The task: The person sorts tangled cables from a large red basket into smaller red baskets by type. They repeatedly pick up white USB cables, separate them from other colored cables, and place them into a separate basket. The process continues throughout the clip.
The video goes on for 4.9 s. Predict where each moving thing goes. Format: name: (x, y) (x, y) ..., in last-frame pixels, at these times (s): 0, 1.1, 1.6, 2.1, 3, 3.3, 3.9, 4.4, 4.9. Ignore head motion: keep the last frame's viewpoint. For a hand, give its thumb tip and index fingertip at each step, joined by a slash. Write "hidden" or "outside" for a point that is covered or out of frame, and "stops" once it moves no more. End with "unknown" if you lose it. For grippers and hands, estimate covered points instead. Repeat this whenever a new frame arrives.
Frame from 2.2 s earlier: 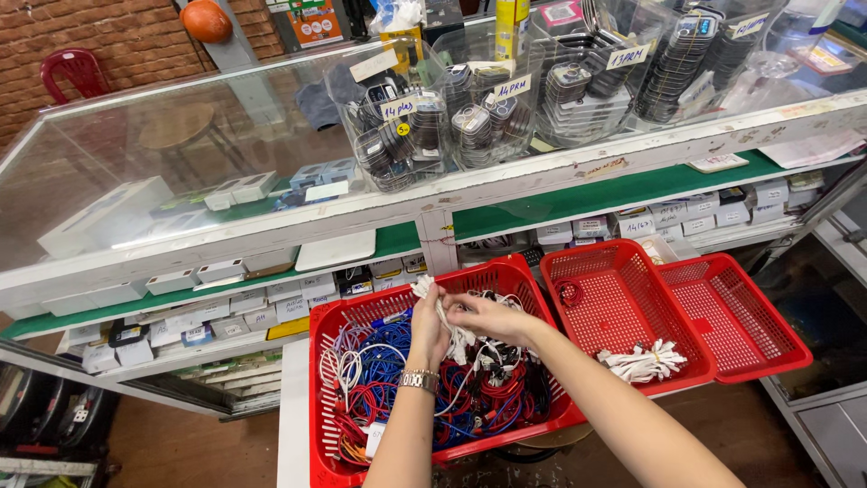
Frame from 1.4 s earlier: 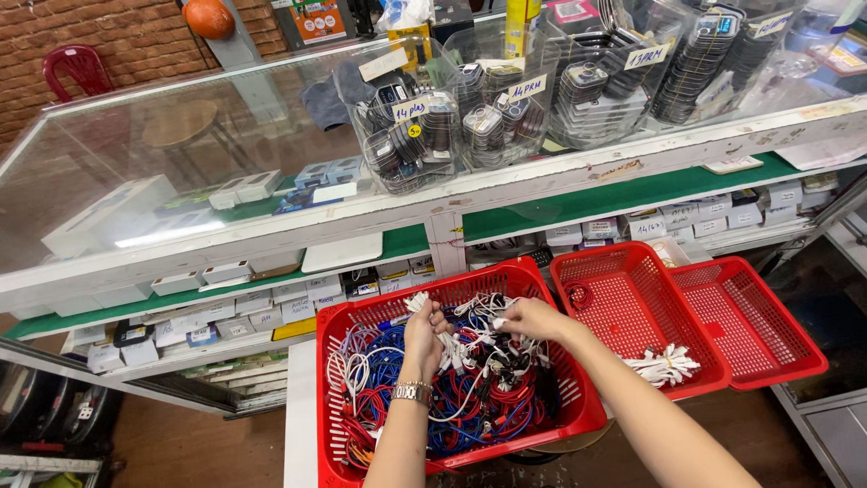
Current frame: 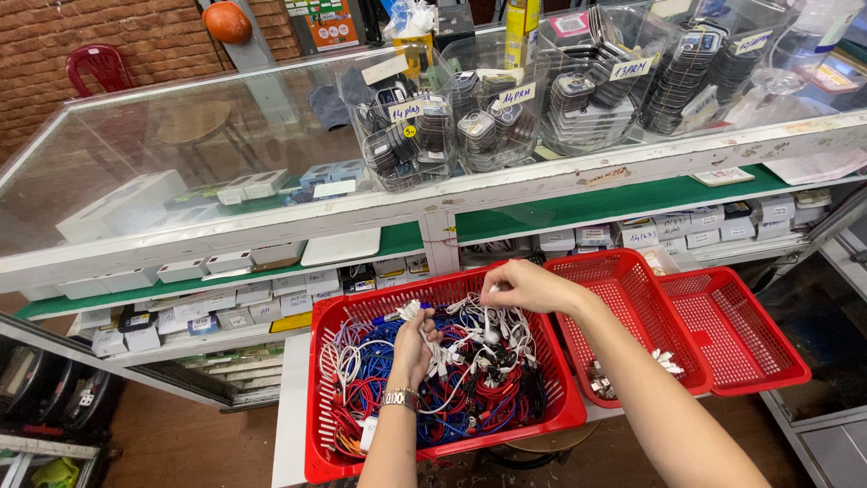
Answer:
bundle of short white USB cables: (425, 339) (431, 344) (434, 334) (451, 339) (452, 330) (453, 312) (434, 325) (430, 331) (437, 336)
left hand: (421, 305)/(436, 310) (431, 315)/(441, 328) (435, 305)/(449, 314) (445, 309)/(465, 313) (447, 297)/(465, 304) (442, 284)/(454, 289) (427, 296)/(438, 305) (422, 303)/(434, 311) (430, 305)/(447, 309)
right hand: (484, 302)/(484, 302) (484, 349)/(494, 346) (479, 297)/(483, 299) (490, 269)/(489, 274) (456, 298)/(453, 295) (456, 290)/(448, 291) (514, 334)/(513, 331) (519, 340)/(517, 334) (488, 301)/(487, 305)

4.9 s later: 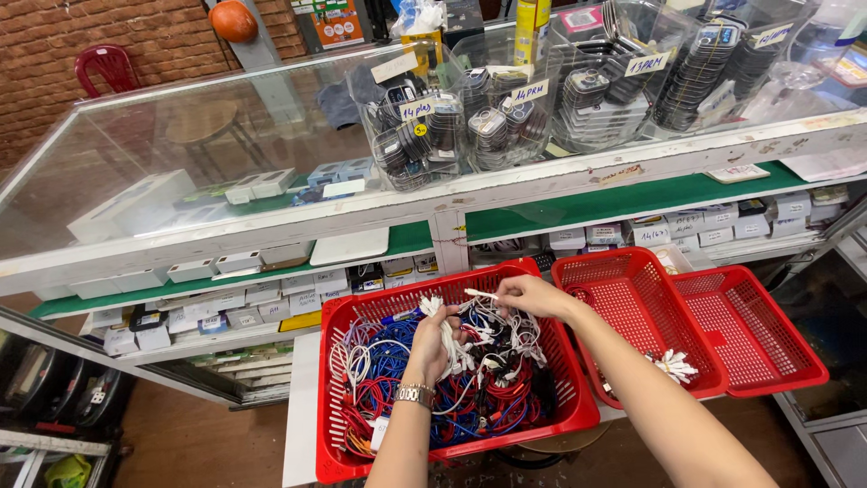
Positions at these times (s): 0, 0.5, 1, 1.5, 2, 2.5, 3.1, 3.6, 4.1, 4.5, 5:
bundle of short white USB cables: (447, 336) (457, 320) (449, 321) (431, 328) (434, 330) (459, 322) (452, 327) (442, 324) (444, 322) (456, 322) (454, 329)
left hand: (440, 305)/(457, 310) (441, 294)/(458, 289) (436, 306)/(451, 306) (410, 297)/(425, 309) (419, 298)/(432, 312) (446, 298)/(464, 303) (442, 302)/(456, 311) (433, 299)/(442, 311) (438, 297)/(449, 303) (456, 299)/(461, 307) (449, 300)/(452, 314)
right hand: (498, 302)/(498, 305) (471, 313)/(466, 319) (457, 317)/(460, 330) (515, 322)/(518, 323) (509, 324)/(517, 320) (471, 310)/(468, 308) (464, 332)/(467, 335) (533, 341)/(529, 330) (483, 287)/(486, 297) (461, 307)/(463, 324) (508, 284)/(498, 281)

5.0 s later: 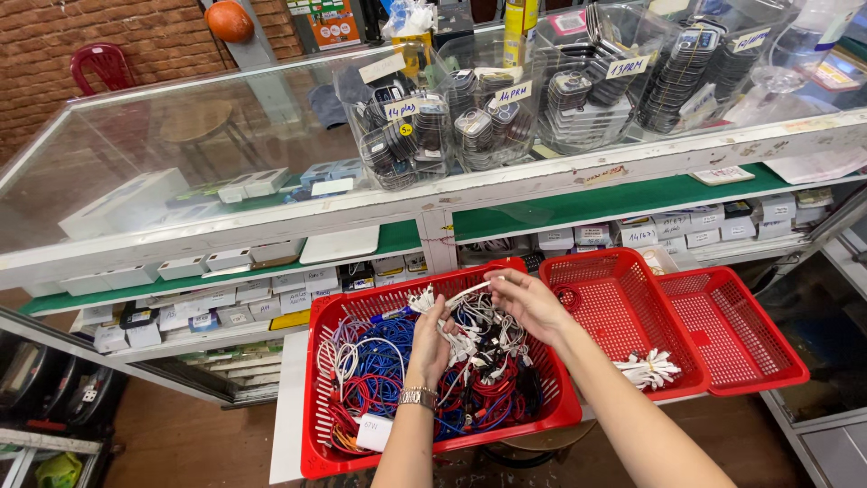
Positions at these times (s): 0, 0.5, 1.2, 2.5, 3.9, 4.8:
bundle of short white USB cables: (443, 325) (484, 337) (515, 347) (523, 336) (619, 281) (641, 266)
left hand: (438, 296)/(441, 311) (474, 315)/(493, 313) (522, 321)/(519, 336) (529, 306)/(533, 322) (619, 265)/(625, 273) (633, 242)/(640, 249)
right hand: (495, 281)/(486, 278) (480, 316)/(480, 306) (494, 320)/(486, 307) (528, 304)/(527, 290) (629, 268)/(625, 266) (681, 239)/(676, 244)

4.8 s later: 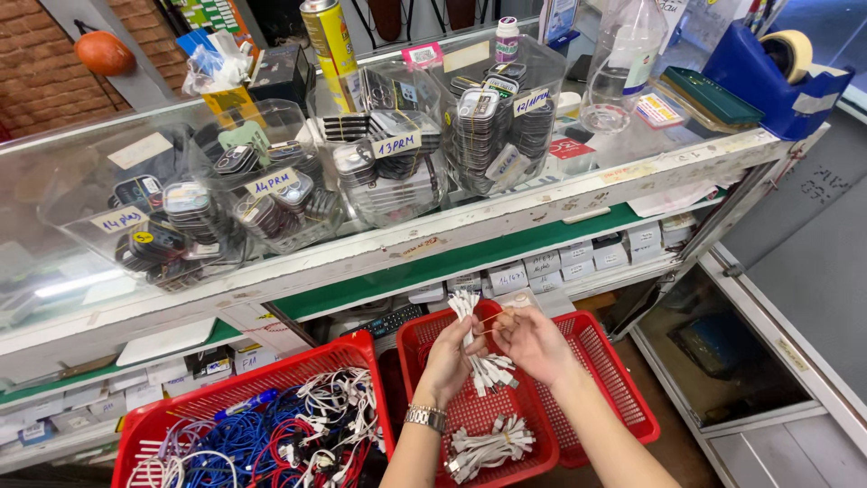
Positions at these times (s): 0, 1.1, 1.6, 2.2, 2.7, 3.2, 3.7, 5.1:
bundle of short white USB cables: (475, 344) (397, 429) (415, 421) (459, 427) (457, 416) (483, 460) (490, 447) (506, 452)
thin rubber band: (490, 323) (420, 415) hidden hidden hidden hidden hidden hidden
left hand: (467, 318)/(475, 324) (397, 403)/(405, 416) (415, 421)/(424, 433) (461, 452)/(470, 444) (450, 407)/(456, 399) (457, 464)/(458, 462) (472, 470)/(468, 457) (269, 442)/(275, 435)
right hand: (515, 309)/(511, 315) (446, 421)/(442, 443) (440, 410)/(435, 374) (447, 419)/(449, 388) (461, 456)/(463, 414) (517, 468)/(492, 443) (518, 445)/(504, 421) (328, 438)/(331, 426)

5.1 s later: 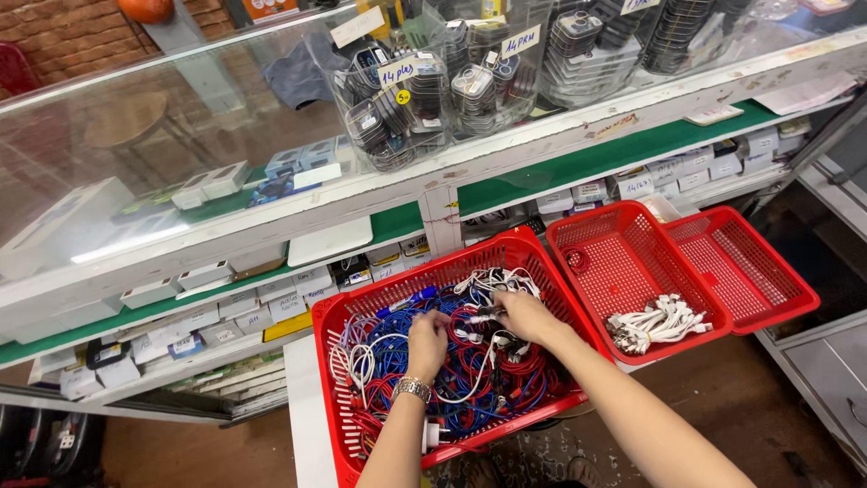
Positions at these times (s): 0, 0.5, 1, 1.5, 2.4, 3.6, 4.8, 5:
small bunch of white USB cables: hidden hidden hidden (498, 289) (477, 296) (463, 297) (475, 303) (475, 296)
left hand: (440, 325)/(445, 320) (451, 308)/(448, 302) (468, 300)/(469, 301) (479, 291)/(480, 291) (475, 300)/(455, 264) (454, 286)/(472, 278) (457, 287)/(477, 281) (453, 290)/(481, 285)
right hand: (499, 318)/(499, 308) (510, 292)/(518, 269) (501, 298)/(490, 294) (507, 295)/(510, 289) (484, 286)/(490, 283) (473, 300)/(476, 303) (485, 274)/(481, 289) (490, 293)/(481, 305)

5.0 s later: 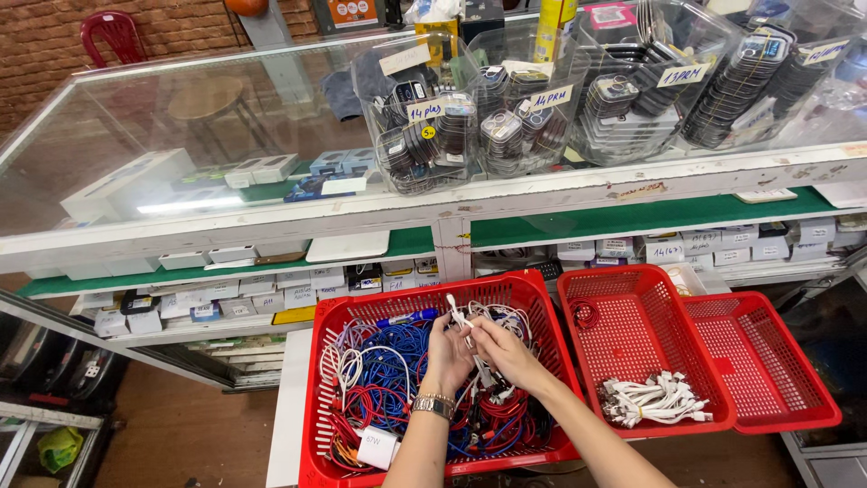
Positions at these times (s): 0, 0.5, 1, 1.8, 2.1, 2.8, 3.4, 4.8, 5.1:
small bunch of white USB cables: (465, 328) (464, 337) (425, 334) (468, 339) (463, 341) (459, 329) (444, 346) (462, 339) (459, 338)
left hand: (446, 317)/(475, 318) (455, 317)/(469, 320) (411, 310)/(422, 313) (471, 312)/(473, 329) (461, 314)/(464, 328) (444, 310)/(464, 303) (420, 313)/(436, 321) (464, 306)/(473, 322) (463, 310)/(473, 309)
right hand: (476, 329)/(466, 338) (474, 344)/(473, 359) (500, 323)/(501, 321) (488, 295)/(491, 283) (490, 311)/(481, 309) (472, 324)/(467, 346) (460, 357)/(459, 382) (500, 328)/(489, 313) (495, 351)/(480, 333)

